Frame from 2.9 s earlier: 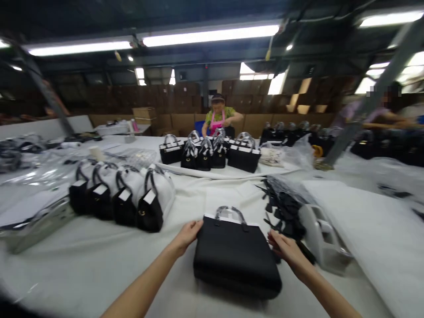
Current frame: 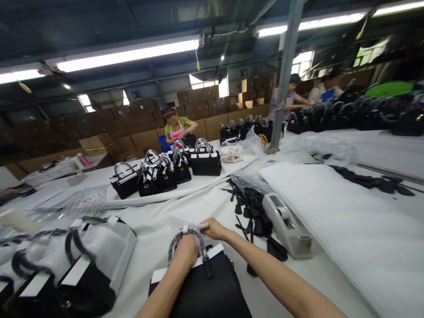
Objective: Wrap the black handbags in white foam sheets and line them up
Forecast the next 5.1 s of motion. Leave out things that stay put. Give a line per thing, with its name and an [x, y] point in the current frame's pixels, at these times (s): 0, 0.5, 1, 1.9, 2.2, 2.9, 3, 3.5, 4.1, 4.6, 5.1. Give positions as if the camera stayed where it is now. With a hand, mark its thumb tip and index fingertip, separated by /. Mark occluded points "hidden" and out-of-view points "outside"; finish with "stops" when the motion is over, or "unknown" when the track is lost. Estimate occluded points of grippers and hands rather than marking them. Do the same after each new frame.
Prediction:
black handbag: [202, 290] [202, 269] [191, 307] [188, 317] outside [191, 307] [191, 301] outside outside stops
white foam sheet: [187, 226] [194, 227] [191, 246] [174, 248] [171, 255] [170, 262] [170, 261] [171, 300] [181, 308] outside [178, 317]
left hand: [195, 246]/[194, 235] [195, 245]/[197, 238] [200, 245]/[196, 244] [184, 222]/[186, 224] [185, 232]/[188, 230] [192, 299]/[189, 275] [198, 306]/[203, 287] outside/[210, 303] outside/[182, 303] outside outside
right hand: [203, 232]/[202, 234] [208, 234]/[204, 234] [181, 281]/[180, 271] [185, 266]/[185, 271] [185, 266]/[185, 270] [195, 258]/[185, 250] [194, 251]/[188, 253] [207, 306]/[199, 316] [224, 309]/[200, 295] outside outside/[207, 314]

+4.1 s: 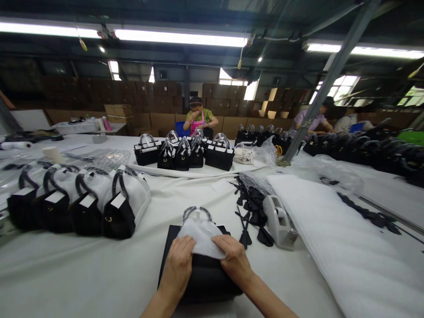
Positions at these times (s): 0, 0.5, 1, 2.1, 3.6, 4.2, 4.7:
white foam sheet: [201, 238] [201, 261] [198, 243] [194, 303] [196, 274] [196, 265] [197, 262]
left hand: [187, 248]/[197, 241] [199, 292]/[201, 271] [209, 295]/[201, 252] [201, 297]/[205, 253] [191, 265]/[194, 262] [188, 290]/[184, 267] [189, 257]/[183, 261]
right hand: [227, 253]/[211, 239] [223, 269]/[219, 270] [222, 257]/[214, 251] outside [199, 266]/[207, 263] [205, 254]/[212, 257] [208, 250]/[210, 251]

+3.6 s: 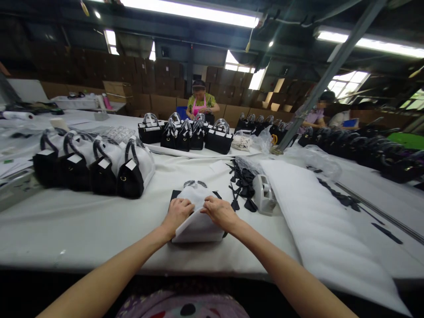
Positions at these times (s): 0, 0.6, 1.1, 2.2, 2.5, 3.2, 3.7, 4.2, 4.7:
left hand: [194, 211]/[195, 210] [192, 224]/[189, 211] [192, 207]/[188, 210] [193, 204]/[192, 207] [194, 203]/[190, 206] [204, 237]/[205, 212] [202, 233]/[203, 215] stops
right hand: [200, 210]/[206, 210] [205, 206]/[209, 209] [207, 204]/[209, 205] [200, 209]/[204, 205] [200, 208]/[204, 204] [212, 198]/[210, 194] [304, 217]/[300, 219] [281, 197]/[281, 205] [272, 193]/[271, 199]

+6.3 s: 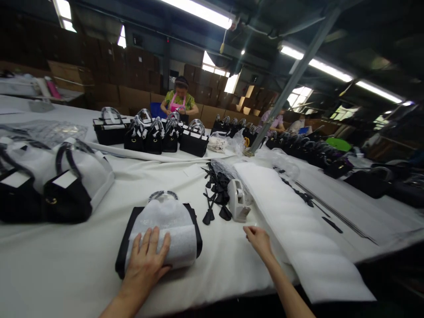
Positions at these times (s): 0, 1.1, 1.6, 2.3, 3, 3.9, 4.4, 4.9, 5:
piece of clear tape: [243, 227] [179, 226] [181, 227] [181, 228] [180, 230] [180, 230] [180, 230] [180, 230] hidden
piece of clear tape: hidden hidden hidden hidden hidden hidden [246, 223] [178, 231] [162, 248]
left hand: [171, 264]/[169, 235] [170, 263]/[168, 232] [170, 265]/[168, 232] [145, 260]/[146, 236] [145, 262]/[148, 240] [145, 264]/[147, 240] [146, 259]/[146, 236] [140, 244]/[137, 229] [136, 240]/[136, 231]
right hand: [245, 226]/[245, 235] [180, 226]/[180, 217] [181, 203]/[185, 205] [173, 234]/[171, 218] [245, 198]/[246, 203] unknown

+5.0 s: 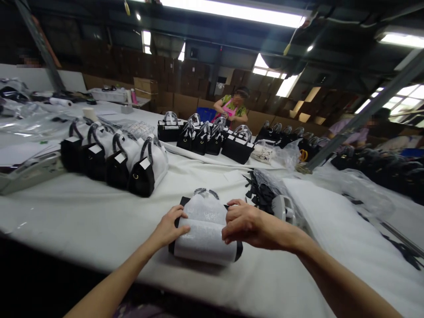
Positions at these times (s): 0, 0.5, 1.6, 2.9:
black handbag: [205, 230] [205, 230] [205, 230] [182, 233]
white foam sheet: [205, 230] [204, 231] [206, 228] [184, 233]
piece of clear tape: [223, 240] [190, 223] [191, 209] hidden
left hand: [188, 226]/[188, 219] [186, 222]/[187, 217] [191, 225]/[187, 216] [158, 249]/[155, 232]
right hand: [226, 239]/[226, 245] [196, 223]/[196, 224] [190, 203]/[194, 193] [214, 243]/[221, 222]

